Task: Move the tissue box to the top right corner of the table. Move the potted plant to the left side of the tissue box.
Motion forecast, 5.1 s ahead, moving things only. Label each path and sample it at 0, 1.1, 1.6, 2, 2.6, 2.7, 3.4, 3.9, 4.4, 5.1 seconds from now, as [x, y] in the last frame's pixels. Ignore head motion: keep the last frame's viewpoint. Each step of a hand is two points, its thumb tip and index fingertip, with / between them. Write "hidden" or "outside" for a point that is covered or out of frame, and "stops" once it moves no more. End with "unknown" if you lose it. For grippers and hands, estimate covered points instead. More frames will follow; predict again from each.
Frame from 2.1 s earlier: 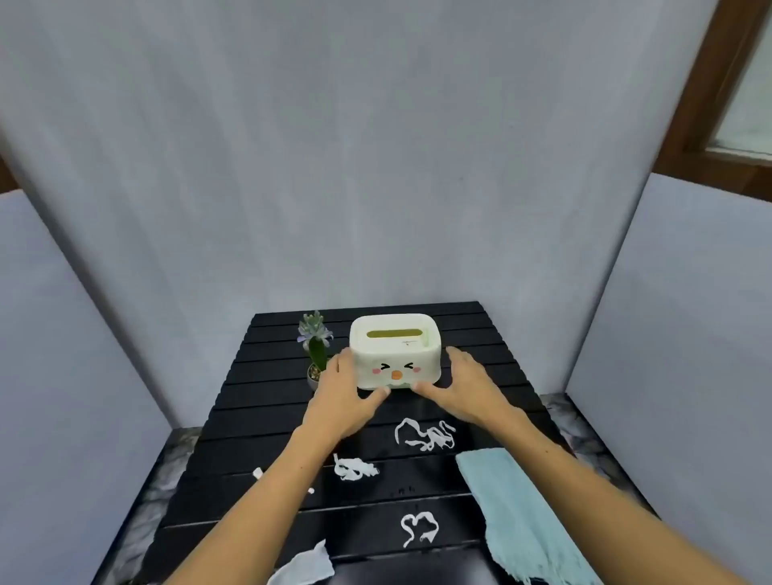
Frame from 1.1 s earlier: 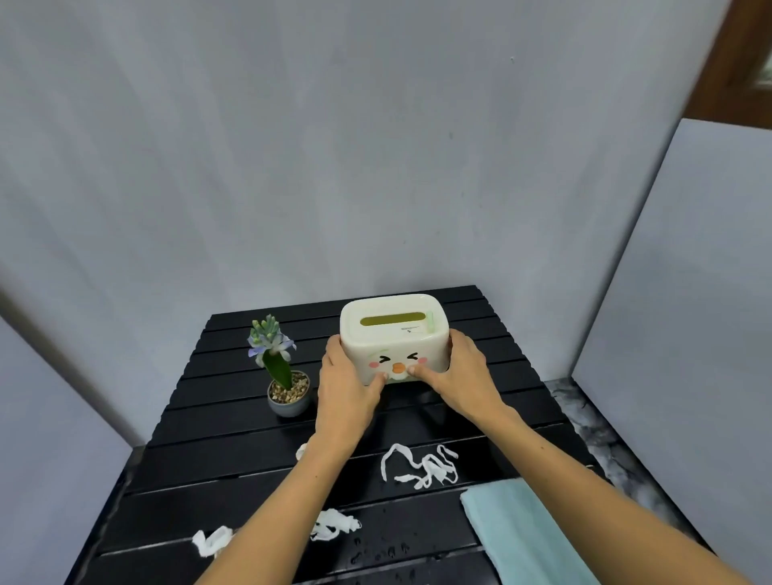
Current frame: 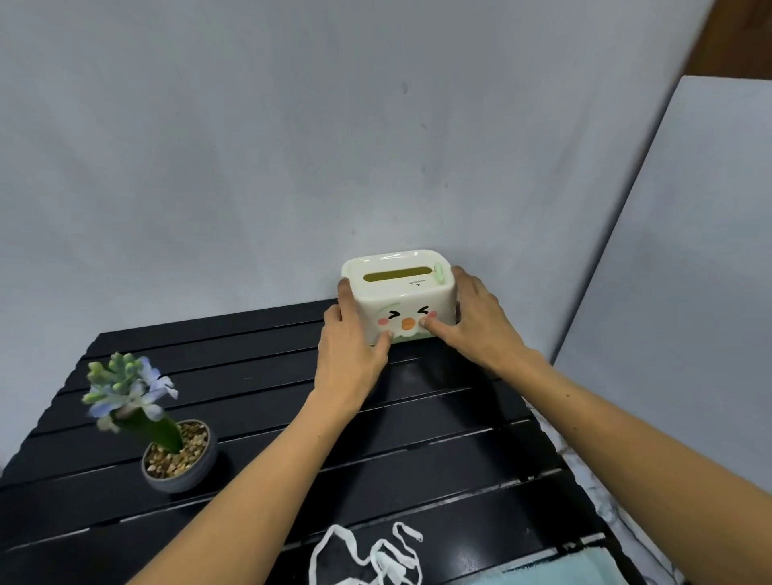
small potted flower: [158, 429] [158, 429] [158, 429] [158, 429] [158, 429] [158, 429] [223, 380] [303, 316] [308, 295] [305, 296]
left hand: [388, 328]/[347, 276] [383, 333]/[343, 285] [339, 447]/[299, 397] [219, 530]/[183, 474] [192, 479]/[147, 433] [198, 475]/[155, 428] [264, 425]/[228, 381] [330, 359]/[299, 324] [335, 336]/[307, 310] [327, 351]/[278, 310]
right hand: [421, 319]/[446, 269] [423, 325]/[450, 272] [363, 409]/[395, 353] [276, 473]/[310, 405] [261, 471]/[290, 412] [262, 471]/[290, 410] [292, 443]/[312, 389] [341, 401]/[355, 348] [341, 403]/[352, 354] [340, 403]/[353, 356]

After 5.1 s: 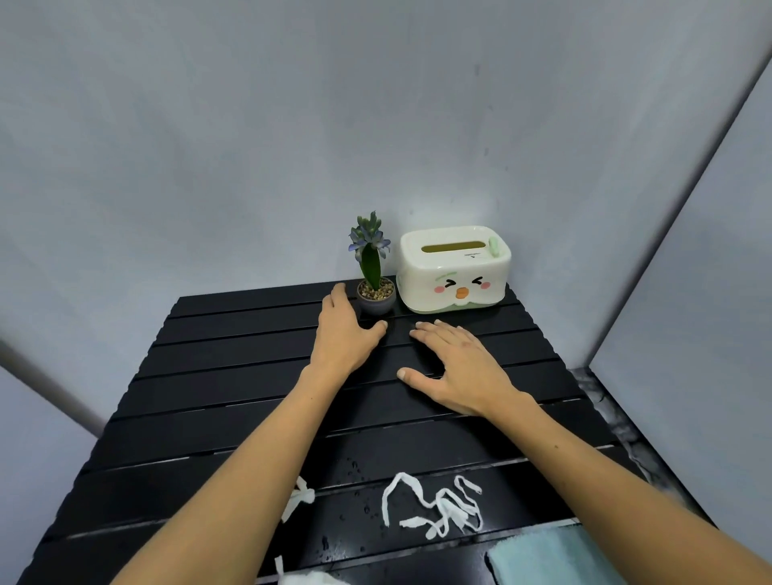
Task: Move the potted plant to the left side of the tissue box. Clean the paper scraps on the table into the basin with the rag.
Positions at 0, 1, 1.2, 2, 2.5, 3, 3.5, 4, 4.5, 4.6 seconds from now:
light blue rag: [549, 558] [549, 558] [549, 558] [549, 558] [592, 557] outside outside [535, 425] [427, 458] [384, 455]
long tangled paper strip: [434, 505] [434, 505] [434, 505] [434, 505] [434, 505] [434, 505] [434, 505] [434, 505] [356, 500] [305, 507]
left hand: [387, 322]/[341, 283] [295, 584]/[272, 506] outside outside outside outside outside outside outside outside
right hand: [402, 370]/[410, 329] [437, 584]/[442, 503] outside/[467, 580] outside outside/[585, 581] outside outside [598, 526]/[565, 525] [381, 493]/[383, 501] [329, 491]/[335, 507]

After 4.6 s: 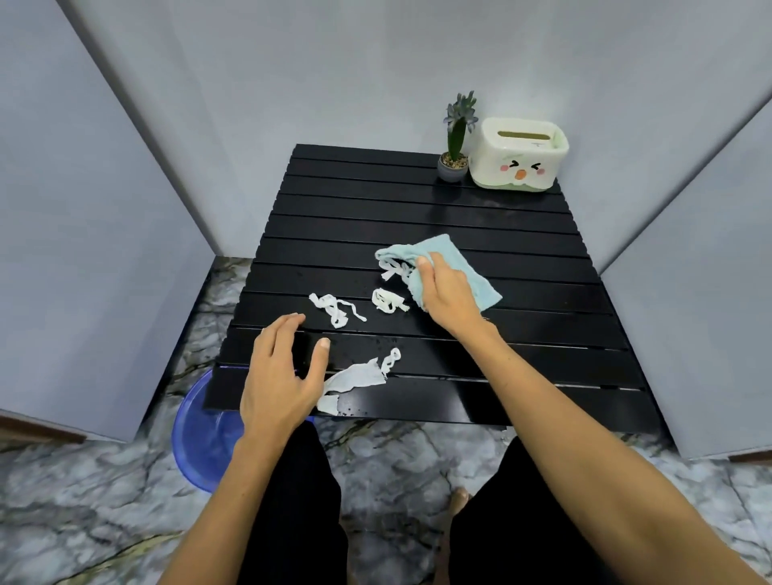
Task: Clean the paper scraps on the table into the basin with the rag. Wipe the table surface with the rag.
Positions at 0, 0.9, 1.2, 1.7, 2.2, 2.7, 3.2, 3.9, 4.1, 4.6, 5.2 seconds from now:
light blue rag: [442, 271] [476, 263] [503, 326] [475, 335] [367, 343] [282, 337] [211, 335] [265, 287] [318, 303] [332, 347] [316, 318]
long tangled paper strip: [403, 271] [358, 322] [358, 322] [358, 322] hidden hidden hidden hidden hidden hidden hidden
small knotted paper scrap: [390, 268] [344, 314] [344, 314] [344, 314] hidden hidden hidden hidden hidden hidden hidden
flat torn paper piece: [352, 380] [352, 380] [352, 380] [352, 380] [319, 392] [248, 389] [203, 401] hidden hidden hidden hidden
left hand: [319, 342]/[303, 316] [294, 338]/[280, 312] [289, 339]/[275, 318] [280, 339]/[268, 319] [253, 335]/[243, 314] [191, 353]/[188, 335] [162, 375]/[158, 364] [173, 375]/[169, 362] [203, 356]/[198, 335] [245, 345]/[235, 316] [251, 346]/[236, 310]
right hand: [424, 258]/[421, 273] [502, 248]/[490, 268] [474, 338]/[476, 324] [438, 326]/[448, 307] [336, 324]/[355, 307] [250, 321]/[267, 310] [180, 314]/[197, 327] [290, 254]/[280, 260] [334, 284]/[330, 286] [306, 370]/[325, 328] [288, 336]/[297, 298]

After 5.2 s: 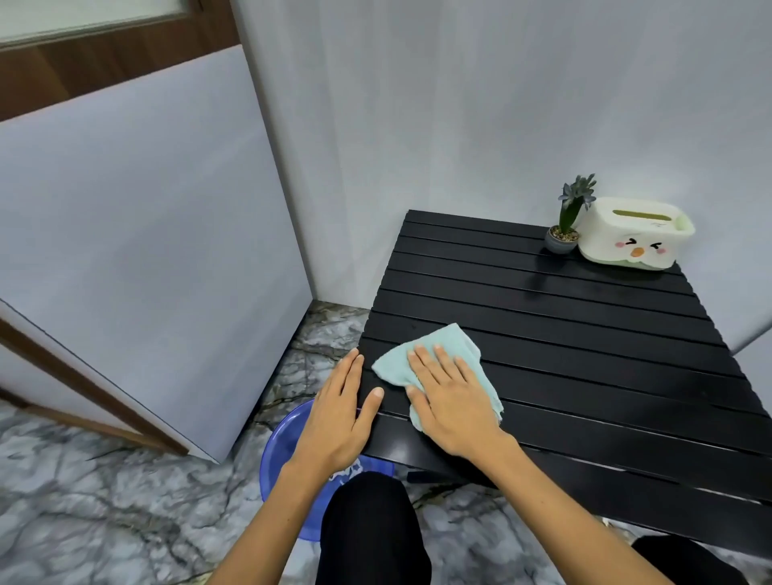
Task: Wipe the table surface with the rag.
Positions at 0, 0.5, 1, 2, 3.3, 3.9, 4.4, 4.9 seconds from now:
light blue rag: [442, 372] [441, 342] [475, 356] [520, 425] [513, 413] [525, 366] [609, 411] [583, 385]
left hand: [377, 390]/[360, 353] [379, 390]/[360, 352] [383, 381]/[366, 354] [389, 377]/[368, 352] [405, 383]/[385, 356] [456, 387]/[435, 356] [510, 397]/[487, 362] [519, 403]/[494, 366]
right hand: [411, 385]/[415, 350] [409, 345]/[417, 316] [456, 354]/[464, 328] [504, 431]/[514, 386] [482, 424]/[473, 387] [488, 357]/[501, 330] [580, 408]/[584, 370] [553, 377]/[553, 347]

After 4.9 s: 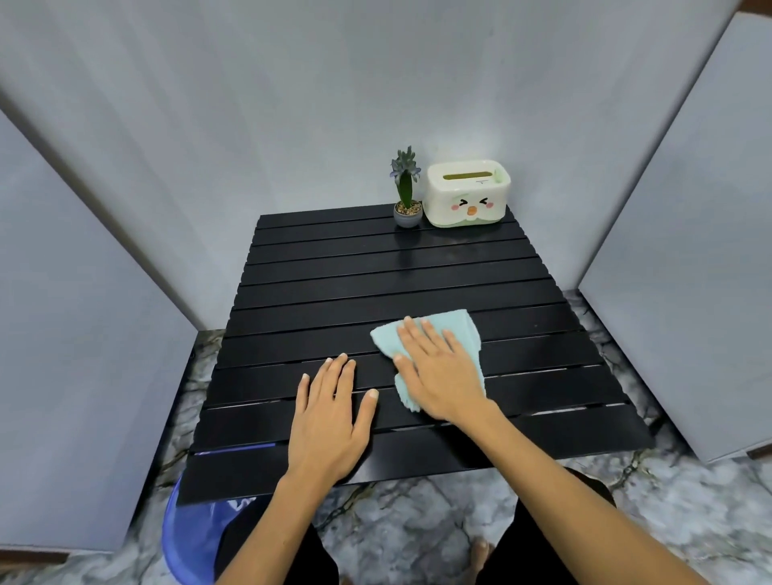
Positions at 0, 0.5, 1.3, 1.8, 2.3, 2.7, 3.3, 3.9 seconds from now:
light blue rag: [432, 352] [511, 357] [533, 383] [552, 368] [557, 377] [562, 380] [565, 381] [569, 383]
right hand: [401, 355]/[403, 323] [485, 352]/[497, 319] [507, 388]/[511, 347] [531, 382]/[533, 339] [581, 374]/[610, 353] [596, 379]/[612, 361] [590, 405]/[605, 383] [603, 388]/[615, 371]

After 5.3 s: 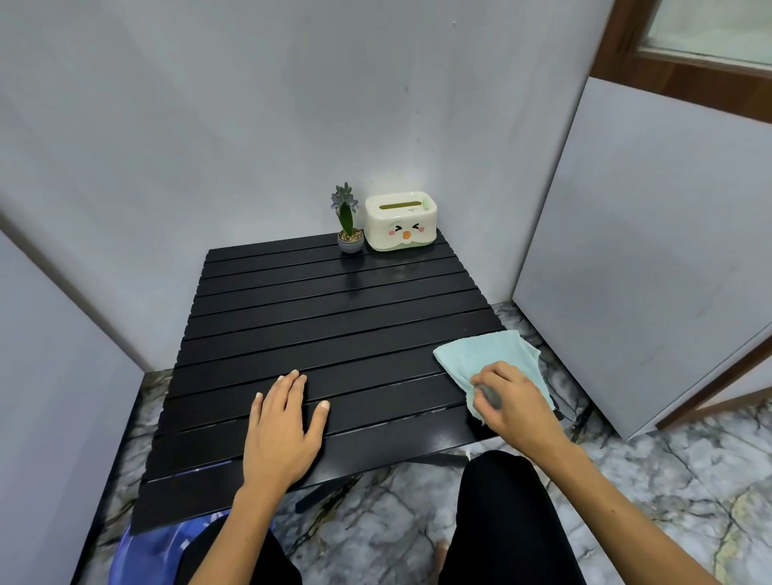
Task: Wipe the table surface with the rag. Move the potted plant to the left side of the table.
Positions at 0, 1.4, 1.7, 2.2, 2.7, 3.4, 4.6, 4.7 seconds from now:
light blue rag: [495, 372] [494, 374] [493, 371] [477, 376] [490, 378] [496, 376] hidden hidden
left hand: [321, 403]/[301, 378] [348, 400]/[327, 374] [357, 398]/[336, 370] [357, 398]/[336, 370] [358, 398]/[337, 371] [347, 366]/[330, 343] [361, 246]/[344, 228] [361, 248]/[345, 230]
right hand: [476, 393]/[472, 386] [462, 374]/[463, 351] [456, 366]/[463, 333] [445, 382]/[437, 349] [458, 377]/[458, 343] [432, 359]/[433, 327] [361, 278]/[366, 257] [361, 278]/[366, 257]

